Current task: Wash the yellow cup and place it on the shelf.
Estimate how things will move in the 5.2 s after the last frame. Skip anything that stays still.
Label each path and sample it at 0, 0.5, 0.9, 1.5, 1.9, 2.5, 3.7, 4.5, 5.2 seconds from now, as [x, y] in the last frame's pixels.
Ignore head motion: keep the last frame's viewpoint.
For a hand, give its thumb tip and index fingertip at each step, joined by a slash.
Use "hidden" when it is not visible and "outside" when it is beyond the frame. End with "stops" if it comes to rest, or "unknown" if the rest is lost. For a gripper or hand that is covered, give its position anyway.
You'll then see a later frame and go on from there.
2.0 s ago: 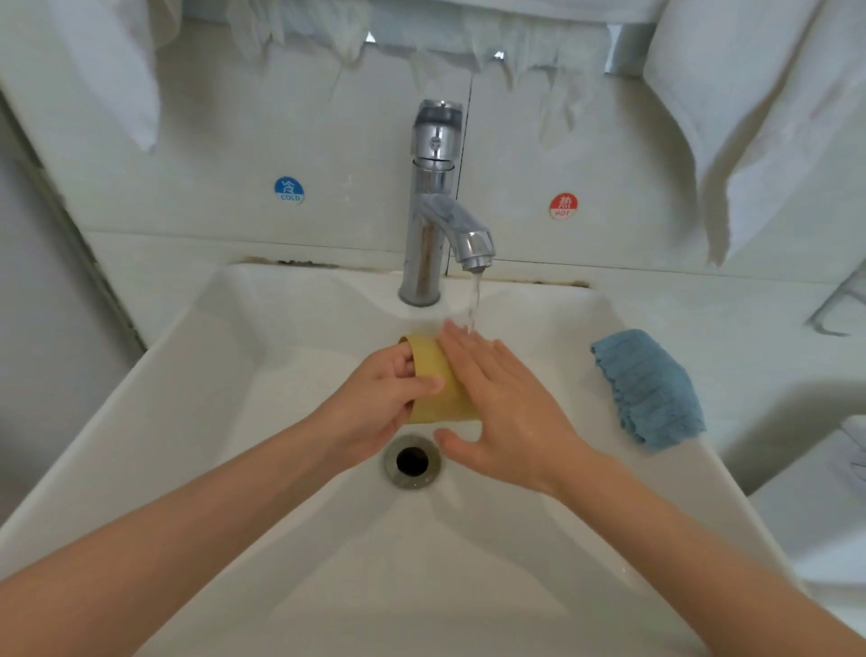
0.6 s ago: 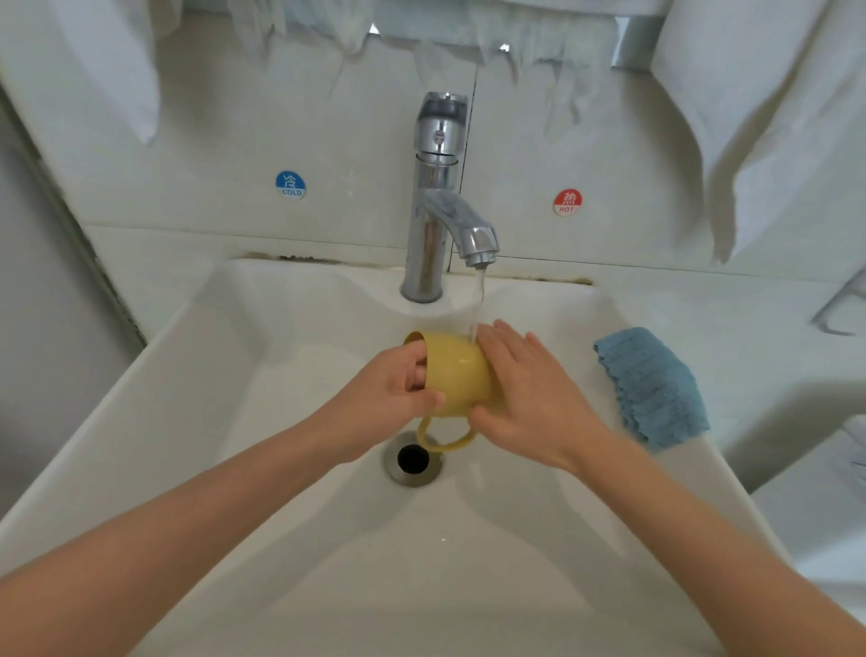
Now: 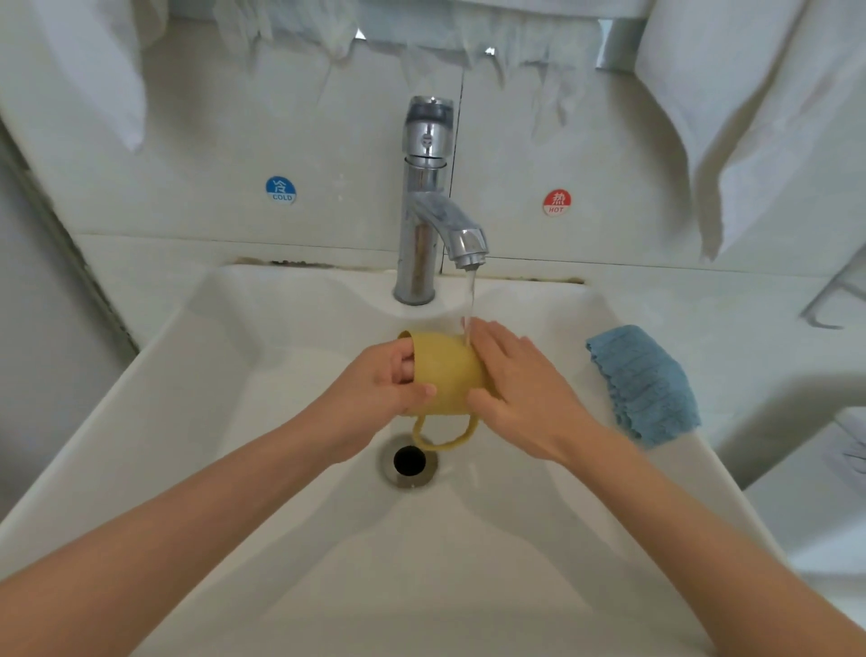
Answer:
yellow cup: [448, 374] [439, 369] [437, 375] [433, 374] [434, 376] [447, 380] [460, 366] [476, 388] [474, 395]
left hand: [431, 391]/[457, 352] [424, 377]/[441, 341] [421, 382]/[441, 349] [420, 373]/[440, 343] [418, 367]/[438, 343] [450, 393]/[463, 361] [472, 411]/[469, 354] [446, 396]/[474, 357] [451, 400]/[476, 368]
right hand: [467, 390]/[460, 313] [467, 393]/[454, 304] [465, 411]/[449, 320] [440, 427]/[418, 333] [438, 426]/[412, 336] [472, 406]/[463, 318] [482, 337]/[476, 337] [480, 324]/[454, 336] [452, 333]/[440, 355]

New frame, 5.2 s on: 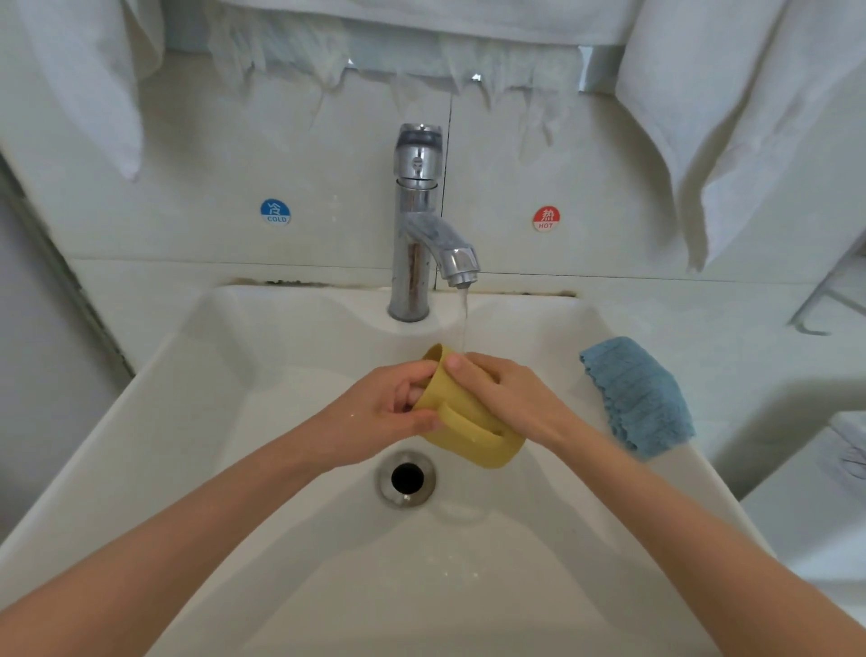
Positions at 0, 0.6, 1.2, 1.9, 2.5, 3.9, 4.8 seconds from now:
yellow cup: [470, 412] [479, 418] [477, 414] [459, 364] [459, 375] [464, 362] [457, 365]
left hand: [446, 418]/[471, 385] [444, 430]/[462, 413] [433, 429]/[435, 422] [490, 412]/[508, 406] [489, 440]/[501, 418] [448, 398]/[460, 393] [498, 411]/[506, 413]
right hand: [446, 350]/[435, 372] [464, 337]/[454, 379] [474, 346]/[455, 376] [449, 428]/[473, 337] [461, 424]/[475, 340] [450, 418]/[474, 333] [456, 419]/[471, 335]

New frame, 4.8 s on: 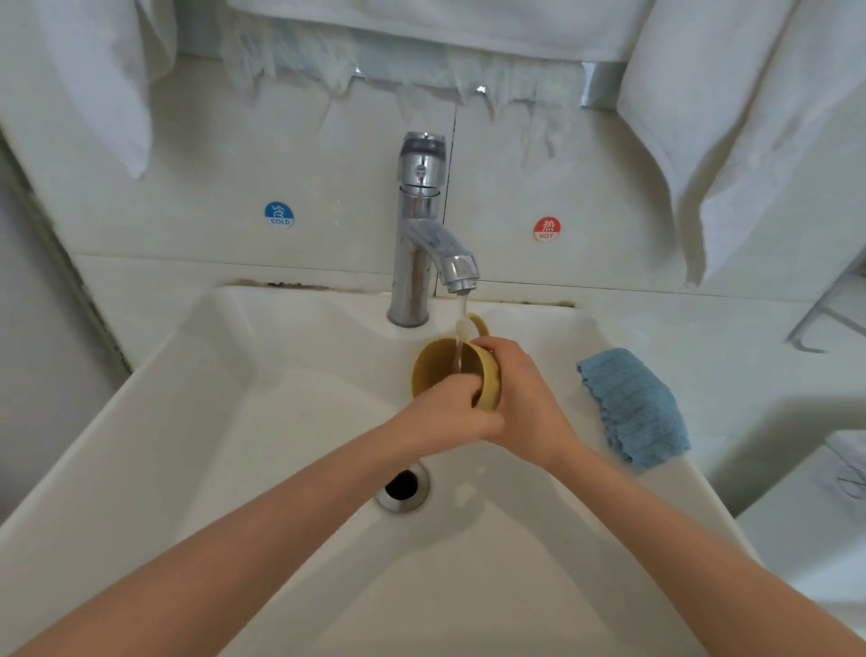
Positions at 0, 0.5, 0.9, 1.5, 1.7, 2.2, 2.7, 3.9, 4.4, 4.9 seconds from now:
yellow cup: [455, 371] [463, 370] [458, 362] [462, 362] [431, 378] [464, 356] [424, 375] [440, 383] [440, 381] [474, 402]
left hand: [494, 419]/[502, 420] [494, 424]/[455, 410] [467, 384]/[457, 387] [450, 409]/[475, 403] [467, 512]/[478, 453] [439, 389]/[463, 369] [487, 361]/[477, 383] [509, 376]/[489, 374] [471, 396]/[474, 396] [441, 426]/[466, 410]
right hand: [452, 425]/[469, 341] [446, 422]/[477, 337] [465, 412]/[506, 319] [452, 413]/[471, 331] [435, 435]/[447, 352] [439, 406]/[472, 320] [420, 430]/[437, 342] [431, 436]/[445, 359] [435, 443]/[445, 357] [464, 445]/[463, 364]

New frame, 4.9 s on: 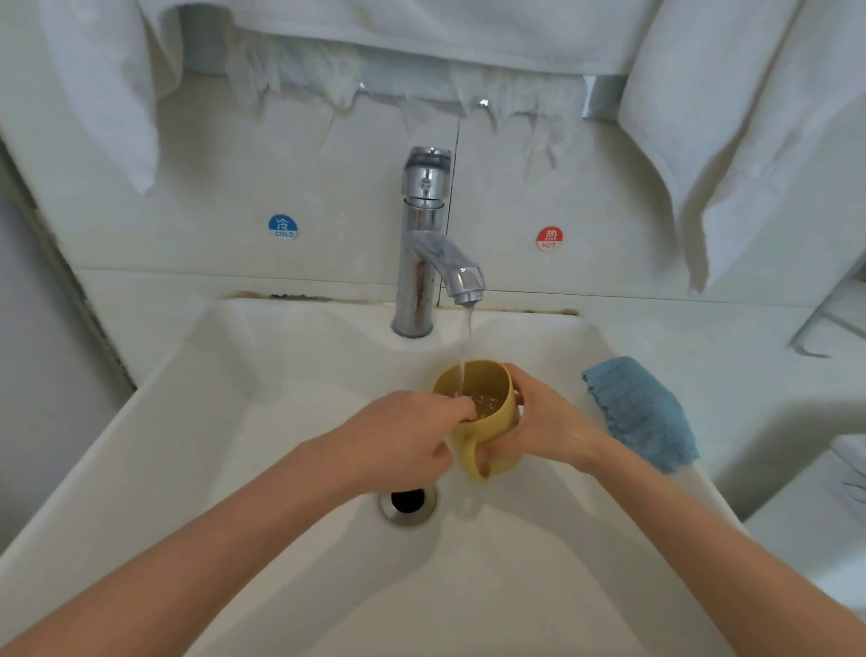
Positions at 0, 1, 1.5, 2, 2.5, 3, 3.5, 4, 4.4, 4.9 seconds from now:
yellow cup: [480, 413] [448, 442] [458, 444] [433, 405] [447, 400] [450, 424] [448, 424] [451, 422] [431, 432] [394, 371]
left hand: [449, 438]/[473, 421] [437, 398]/[421, 347] [465, 407]/[421, 358] [402, 391]/[406, 392] [410, 435]/[394, 391] [390, 251]/[395, 164] [422, 235]/[426, 130] [418, 340]/[379, 219] [451, 438]/[416, 346] [425, 402]/[368, 328]
right hand: [471, 457]/[468, 375] [444, 479]/[433, 400] [441, 476]/[447, 388] [455, 402]/[455, 395] [430, 421]/[462, 333] [434, 417]/[450, 346] [433, 418]/[454, 344] [440, 425]/[454, 348] [432, 416]/[449, 337] [457, 375]/[466, 332]

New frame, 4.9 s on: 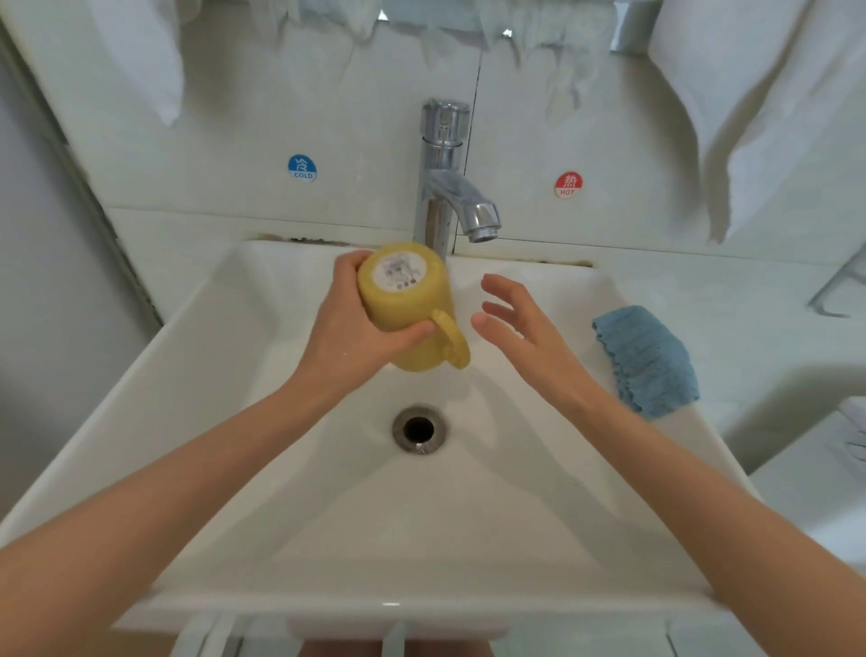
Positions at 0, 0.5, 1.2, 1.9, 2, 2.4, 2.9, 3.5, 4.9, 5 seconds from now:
yellow cup: [410, 306] [414, 342] [432, 365] [420, 326] [412, 323] [429, 349] [430, 365] [448, 342] [444, 353] [443, 353]
blue cloth: [648, 360] [648, 360] [648, 360] [568, 313] [531, 332] [495, 376] [503, 372] [518, 366] hidden hidden
left hand: [438, 336]/[386, 264] [440, 366]/[402, 283] [454, 353]/[409, 315] [404, 299]/[392, 299] [396, 294]/[388, 296] [419, 319]/[411, 330] [416, 307]/[427, 348] [440, 356]/[429, 284] [403, 305]/[446, 336] [415, 315]/[443, 336]
right hand: [470, 312]/[480, 274] [474, 312]/[480, 279] [559, 321]/[551, 295] [564, 305]/[571, 252] [513, 328]/[543, 292] [471, 335]/[452, 343] [440, 434]/[405, 364] [499, 334]/[449, 329] [440, 404]/[440, 373] [438, 401]/[436, 367]

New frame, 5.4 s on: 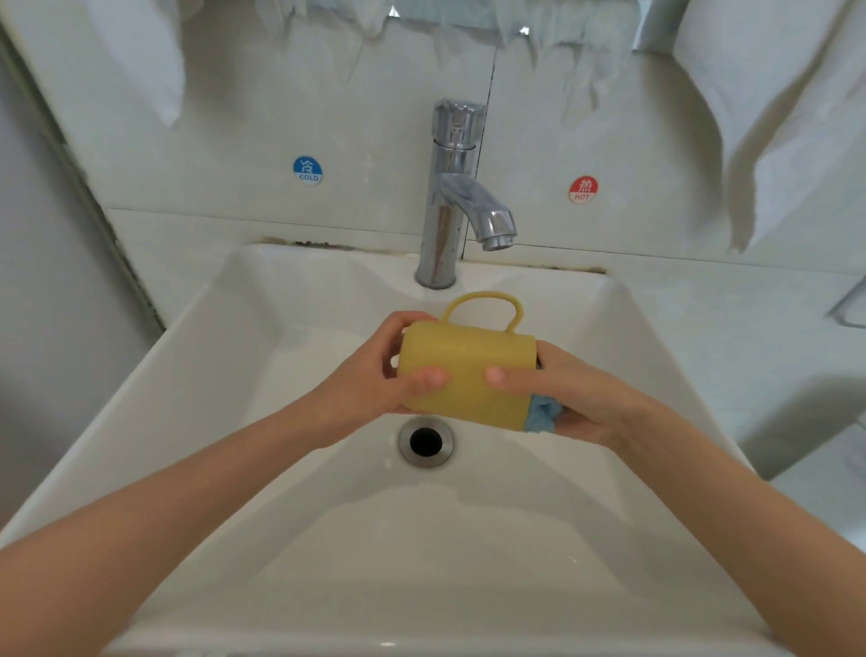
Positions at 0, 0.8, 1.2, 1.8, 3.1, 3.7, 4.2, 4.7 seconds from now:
yellow cup: [467, 375] [450, 374] [461, 369] [453, 362] [466, 342] [470, 355] [457, 367] [465, 349]
blue cloth: [543, 412] [516, 385] [535, 413] [535, 399] [531, 364] [548, 403] [503, 416] [539, 393]
left hand: [453, 371]/[443, 319] [426, 324]/[449, 352] [442, 339]/[446, 319] [446, 346]/[431, 303] [408, 307]/[440, 300] [453, 378]/[445, 285] [416, 313]/[452, 337] [437, 352]/[436, 284]
right hand: [467, 381]/[446, 357] [458, 448]/[435, 362] [465, 392]/[455, 359] [482, 356]/[457, 347] [471, 396]/[495, 376] [480, 348]/[452, 335] [464, 428]/[477, 414] [480, 348]/[467, 334]

